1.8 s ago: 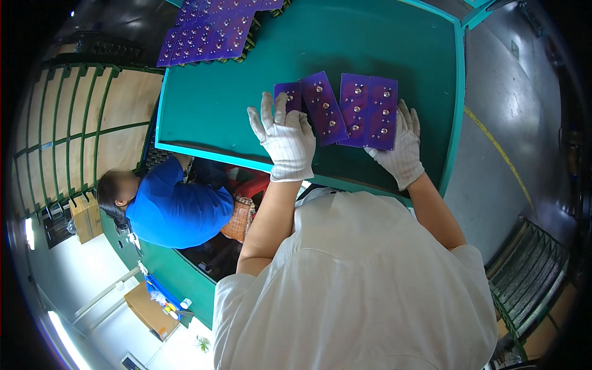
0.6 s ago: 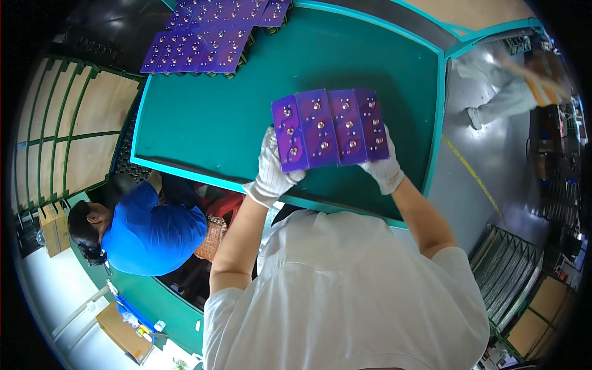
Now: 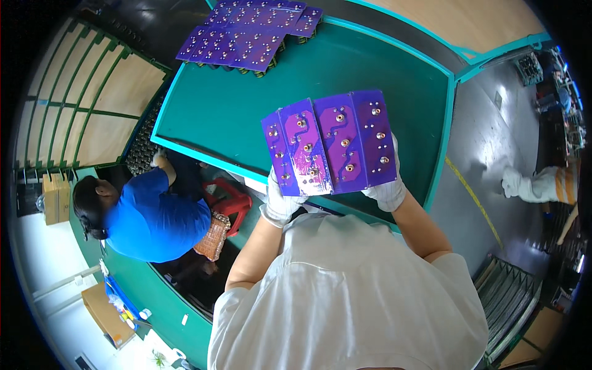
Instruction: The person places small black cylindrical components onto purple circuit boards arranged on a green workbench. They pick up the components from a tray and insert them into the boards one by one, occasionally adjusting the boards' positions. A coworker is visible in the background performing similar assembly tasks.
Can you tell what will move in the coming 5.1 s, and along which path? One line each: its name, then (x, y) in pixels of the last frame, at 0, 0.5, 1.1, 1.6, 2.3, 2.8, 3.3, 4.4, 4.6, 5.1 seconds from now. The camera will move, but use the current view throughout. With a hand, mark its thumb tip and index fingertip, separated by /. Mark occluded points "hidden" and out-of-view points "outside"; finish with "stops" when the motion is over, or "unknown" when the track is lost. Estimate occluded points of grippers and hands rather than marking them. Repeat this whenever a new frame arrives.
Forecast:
bunch of four purple circuit boards: (329, 144) (312, 147) (277, 144) (214, 107) (199, 113) (195, 119) stops
pair of purple circuit boards: (257, 51) (257, 51) (257, 51) (257, 51) (257, 51) (257, 51) (257, 50) (333, 153) (334, 159) (353, 171)
left hand: (280, 164)/(298, 147) (273, 172)/(275, 153) (247, 166)/(250, 150) (221, 138)/(229, 121) (219, 137)/(227, 122) (271, 113)/(261, 98) (274, 63)/(257, 58) (328, 190)/(338, 178) (330, 195)/(339, 183) (339, 203)/(349, 192)
right hand: (388, 141)/(364, 127) (333, 164)/(339, 131) (292, 174)/(303, 123) (202, 108)/(214, 72) (167, 131)/(167, 116) (271, 111)/(275, 93) (380, 167)/(385, 162) (376, 111)/(332, 108) (379, 113)/(325, 110) (405, 132)/(376, 132)

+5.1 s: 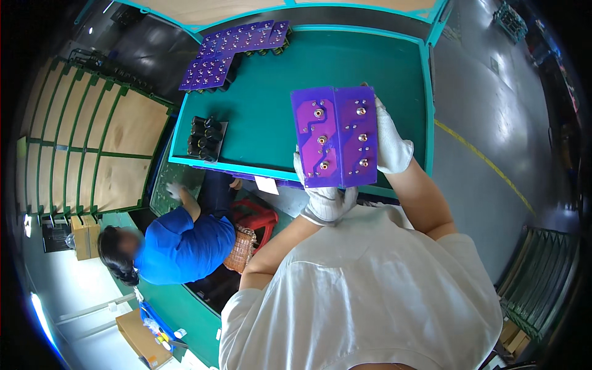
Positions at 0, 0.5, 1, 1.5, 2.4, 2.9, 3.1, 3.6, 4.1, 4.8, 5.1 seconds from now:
pair of purple circuit boards: (336, 137) (365, 137) (357, 135) (308, 125) (222, 114) (185, 135) stops
pair of purple circuit boards: (215, 73) (215, 73) (215, 73) (215, 73) (215, 73) (215, 73) (215, 73) (223, 71) (253, 86) (292, 110) (278, 114)
single purple circuit board: (196, 75) (196, 75) (196, 75) (196, 75) (196, 75) (196, 75) (196, 75) (195, 75) (215, 84) (218, 90) (218, 90)
left hand: (341, 180)/(345, 164) (367, 184)/(370, 158) (364, 182)/(366, 157) (329, 172)/(325, 145) (218, 130)/(229, 120) (177, 150)/(190, 140) (177, 152)/(189, 146) (240, 85)/(223, 80) (272, 103)/(258, 93) (300, 134)/(296, 117) (268, 138)/(276, 118)
right hand: (368, 87)/(341, 94) (390, 93)/(361, 100) (382, 90)/(350, 96) (338, 82)/(314, 90) (257, 89)/(243, 102) (244, 102)/(241, 114) (254, 103)/(249, 113) (284, 112)/(287, 117) (304, 113)/(308, 113) (339, 99)/(308, 95) (337, 92)/(284, 92)

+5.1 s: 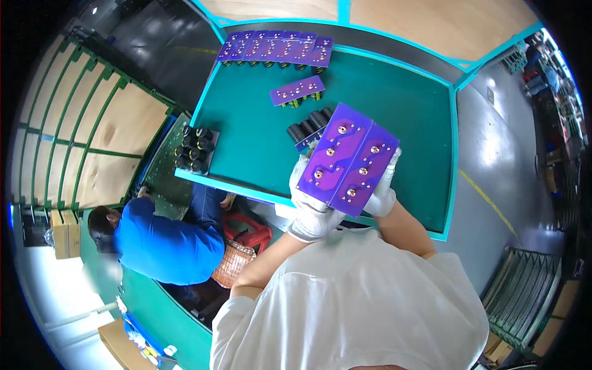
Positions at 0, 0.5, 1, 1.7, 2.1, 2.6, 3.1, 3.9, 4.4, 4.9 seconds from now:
pair of purple circuit boards: (348, 159) (345, 157) (339, 151) (328, 152) (321, 154) (271, 157) (190, 161) (194, 146) stops
single purple circuit board: (309, 127) (309, 127) (309, 127) (309, 127) (309, 127) (309, 127) (309, 127) (304, 120) (300, 119) (299, 117)
single purple circuit board: (297, 91) (297, 91) (297, 91) (297, 91) (297, 91) (297, 91) (297, 91) (306, 95) (292, 111) (290, 108)
left hand: (331, 182)/(337, 159) (350, 197)/(348, 178) (347, 198)/(348, 174) (341, 197)/(335, 174) (336, 196)/(329, 172) (291, 175)/(265, 157) (207, 147)/(195, 147) (295, 112)/(290, 97) (282, 139)/(279, 123) (294, 125)/(292, 111)
right hand: (403, 145)/(343, 129) (395, 128)/(334, 120) (384, 114)/(330, 118) (366, 109)/(318, 114) (360, 114)/(316, 118) (321, 138)/(278, 143) (343, 167)/(320, 162) (327, 134)/(332, 102) (318, 100)/(323, 102) (349, 116)/(343, 114)

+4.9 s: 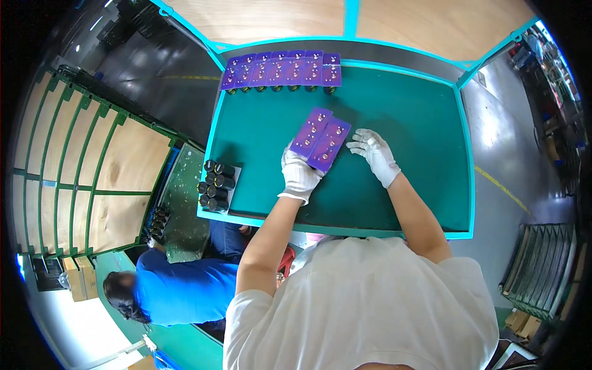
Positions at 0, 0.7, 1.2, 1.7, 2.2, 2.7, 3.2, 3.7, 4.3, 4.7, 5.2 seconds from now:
single purple circuit board: (329, 144) (352, 185) (353, 192) (345, 191) (339, 192) (296, 172) (244, 173) (222, 178) (223, 187) stops
single purple circuit board: (311, 132) (318, 175) (315, 186) (310, 184) (306, 185) (279, 176) (223, 182) (205, 188) stops
left hand: (317, 149)/(309, 134) (339, 199)/(329, 183) (342, 217)/(330, 194) (347, 222)/(334, 194) (346, 218)/(335, 192) (269, 186)/(278, 173) (225, 185)/(233, 170) (204, 201)/(216, 182) (270, 192)/(260, 185) (307, 189)/(303, 184) (308, 191)/(297, 178)
right hand: (367, 133)/(359, 130) (365, 153)/(341, 158) (364, 153)/(335, 158) (360, 153)/(332, 159) (354, 155)/(326, 162) (336, 166)/(313, 162) (339, 157)/(320, 165) (346, 153)/(326, 161) (339, 163)/(329, 166) (342, 161)/(332, 162) (310, 184)/(304, 167)

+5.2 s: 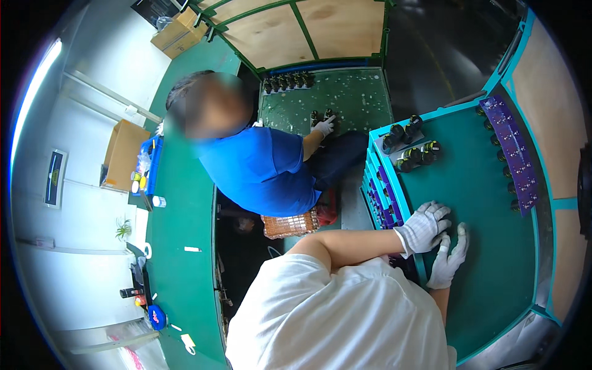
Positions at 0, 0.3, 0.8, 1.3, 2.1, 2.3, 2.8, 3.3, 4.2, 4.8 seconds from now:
left hand: (441, 239)/(449, 223) (438, 238)/(448, 219) (439, 237)/(447, 219) (438, 237)/(447, 220) (466, 257)/(483, 226) (482, 269)/(505, 249) (484, 277)/(499, 264) (499, 270)/(501, 259) (486, 277)/(492, 267) (496, 260)/(501, 244)
right hand: (448, 238)/(460, 225) (443, 233)/(453, 219) (456, 236)/(455, 223) (457, 238)/(456, 225) (480, 247)/(473, 229) (495, 258)/(498, 240) unknown

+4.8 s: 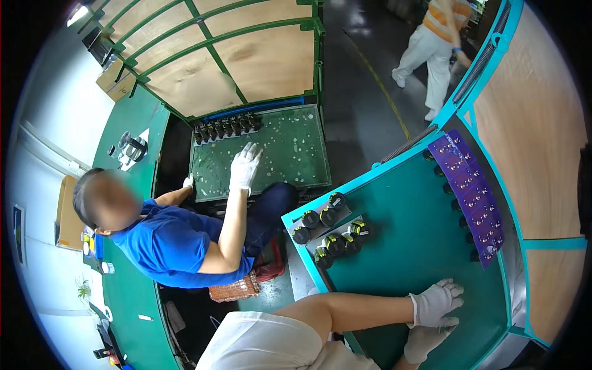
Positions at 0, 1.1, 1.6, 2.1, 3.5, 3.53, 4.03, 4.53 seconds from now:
left hand: (452, 322)/(458, 301) (450, 325)/(449, 310) (453, 316)/(458, 302) unknown
right hand: (450, 322)/(446, 304) (438, 320)/(441, 307) (447, 317)/(441, 297) (441, 317)/(433, 301) (378, 286)/(386, 269) (372, 283)/(381, 263) (364, 227)/(375, 206) (389, 232)/(393, 216)

